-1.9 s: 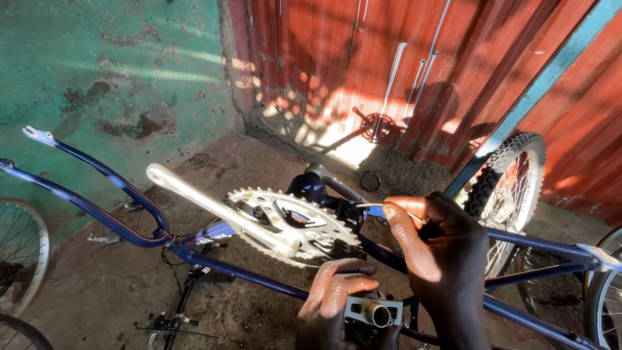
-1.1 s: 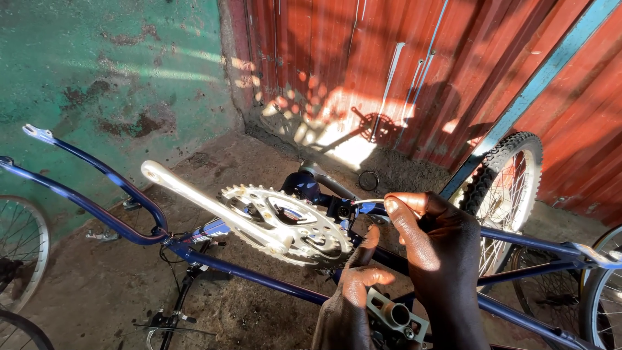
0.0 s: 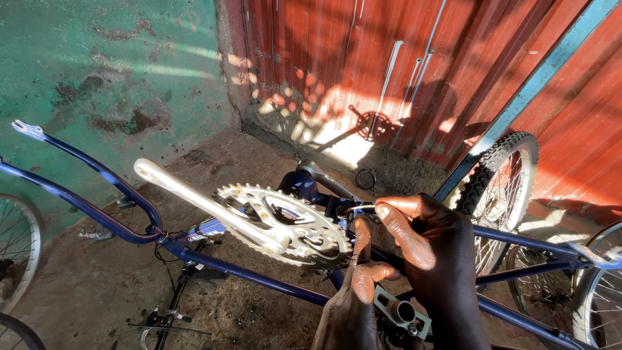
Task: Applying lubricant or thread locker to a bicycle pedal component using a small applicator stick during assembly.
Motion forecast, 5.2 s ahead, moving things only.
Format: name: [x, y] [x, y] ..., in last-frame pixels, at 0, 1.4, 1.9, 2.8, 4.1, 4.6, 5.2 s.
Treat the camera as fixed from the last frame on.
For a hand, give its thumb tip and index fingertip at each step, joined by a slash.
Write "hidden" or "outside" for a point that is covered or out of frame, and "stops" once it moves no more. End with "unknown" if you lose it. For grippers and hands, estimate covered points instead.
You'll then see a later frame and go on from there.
silver metal pedal body: [401, 312] [398, 308] [399, 309] [399, 308] [396, 300] [393, 313] [394, 311]
thin wooden applicator stick: [363, 207] [365, 210] [367, 208] [368, 203] [364, 207] [358, 214] [361, 219]
left hand: [424, 334]/[396, 280] [418, 330]/[396, 282] [417, 328]/[397, 283] [412, 308]/[404, 264] [414, 327]/[400, 258] [391, 305]/[392, 270] [413, 331]/[391, 267]
right hand: [385, 215]/[380, 214] [385, 217]/[381, 216] [388, 215]/[382, 213] [397, 214]/[390, 208] [388, 225]/[382, 222] [382, 230]/[376, 226] [382, 232]/[375, 229]

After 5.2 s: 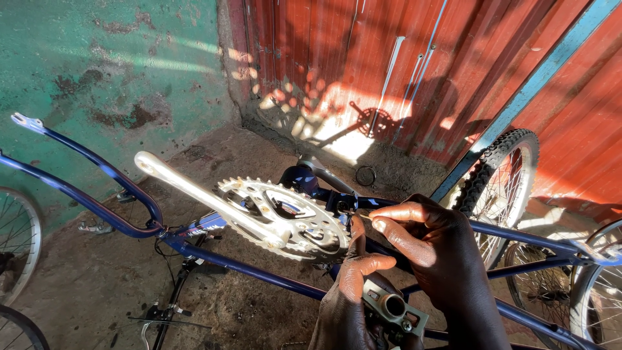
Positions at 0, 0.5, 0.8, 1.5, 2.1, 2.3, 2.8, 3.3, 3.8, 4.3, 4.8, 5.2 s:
silver metal pedal body: [395, 307] [395, 306] [395, 306] [398, 304] [396, 303] [397, 303] [400, 307] [388, 309] [361, 314] stops
thin wooden applicator stick: [362, 216] [361, 214] [361, 215] [365, 208] [364, 211] [364, 210] [367, 206] [375, 193] [378, 201] stops
left hand: [414, 327]/[392, 264] [416, 324]/[393, 263] [415, 326]/[395, 264] [416, 322]/[395, 263] [418, 323]/[394, 262] [414, 322]/[394, 261] [394, 295]/[394, 284] unknown
right hand: [383, 228]/[376, 225] [386, 226]/[378, 223] [386, 226]/[378, 223] [389, 217]/[383, 217] [387, 217]/[381, 219] [388, 216]/[381, 218] [391, 214]/[385, 215] [401, 205]/[397, 204] [418, 211]/[408, 206] stops

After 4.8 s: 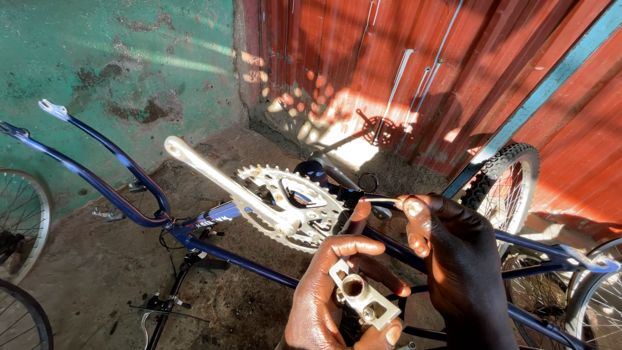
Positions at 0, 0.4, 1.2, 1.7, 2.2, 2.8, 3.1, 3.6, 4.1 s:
thin wooden applicator stick: [380, 200] [380, 199] [380, 202] [381, 202] [382, 205] [383, 203] [383, 203] [380, 202] [399, 201]
left hand: [396, 318]/[379, 248] [392, 320]/[378, 247] [392, 315]/[379, 244] [392, 316]/[379, 244] [382, 316]/[374, 244] [384, 315]/[373, 243] [380, 312]/[375, 243] [385, 316]/[377, 244] [380, 311]/[358, 249]
right hand: [415, 213]/[405, 206] [417, 212]/[407, 205] [415, 212]/[405, 207] [417, 213]/[407, 207] [414, 211]/[403, 213] [416, 209]/[402, 212] [416, 209]/[402, 210] [413, 212]/[402, 211] [437, 213]/[421, 209]

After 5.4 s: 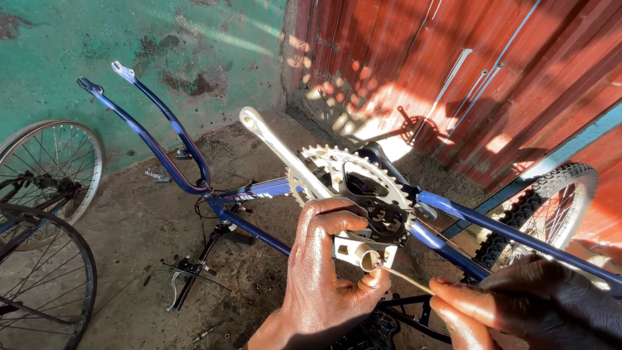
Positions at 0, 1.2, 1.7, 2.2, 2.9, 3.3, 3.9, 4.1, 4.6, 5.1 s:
silver metal pedal body: [364, 253] [364, 256] [365, 260] [368, 259] [362, 234] [354, 245] [353, 250] stops
thin wooden applicator stick: [405, 278] [391, 279] [382, 271] [394, 269] [421, 262] [413, 265] [384, 271] [369, 268] [368, 264] [371, 262]
left hand: [381, 263]/[358, 223] [380, 261]/[357, 225] [394, 271]/[353, 222] [387, 268]/[335, 225] [394, 258]/[343, 210] [376, 271]/[347, 211] [385, 270]/[345, 215] [387, 270]/[343, 218] [380, 276]/[346, 220] [386, 275]/[346, 217]
right hand: [450, 314]/[442, 298] [426, 314]/[415, 297] [405, 291]/[403, 279] [423, 290]/[422, 276] [454, 293]/[463, 273] [448, 299]/[458, 281] [413, 296]/[412, 281] [394, 295]/[390, 283] [383, 290]/[384, 274] [390, 286]/[391, 273]

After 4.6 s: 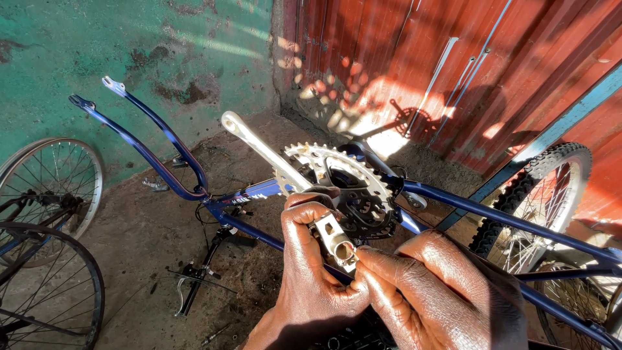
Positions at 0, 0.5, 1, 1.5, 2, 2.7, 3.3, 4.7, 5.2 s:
thin wooden applicator stick: [351, 253] [354, 251] [351, 251] [353, 252] [352, 252] [354, 254] [358, 254] [372, 253] [373, 253]
right hand: [366, 277]/[366, 262] [374, 273]/[373, 260] [370, 272]/[366, 259] [376, 272]/[374, 260] [372, 276]/[369, 261] [370, 270]/[367, 260] [391, 271]/[384, 260] [406, 272]/[403, 259] [402, 271]/[402, 257]

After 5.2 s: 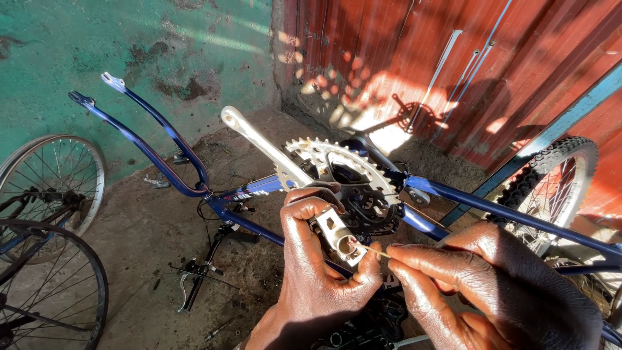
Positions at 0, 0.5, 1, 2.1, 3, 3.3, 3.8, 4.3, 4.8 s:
thin wooden applicator stick: [373, 250] [356, 249] [356, 247] [357, 248] [359, 249] [366, 252] [384, 257] [389, 255] [361, 254]
left hand: [372, 252]/[327, 205] [372, 257]/[327, 208] [371, 255]/[326, 207] [372, 256]/[328, 210] [377, 259]/[329, 211] [373, 257]/[329, 207] [374, 253]/[330, 204] [377, 255]/[329, 205] [377, 268]/[338, 211]
right hand: [403, 267]/[403, 253] [381, 270]/[382, 253] [372, 269]/[375, 255] [369, 267]/[368, 254] [375, 265]/[377, 259] [400, 267]/[396, 257] [415, 286]/[423, 266] [422, 288]/[430, 261] [394, 281]/[384, 267]

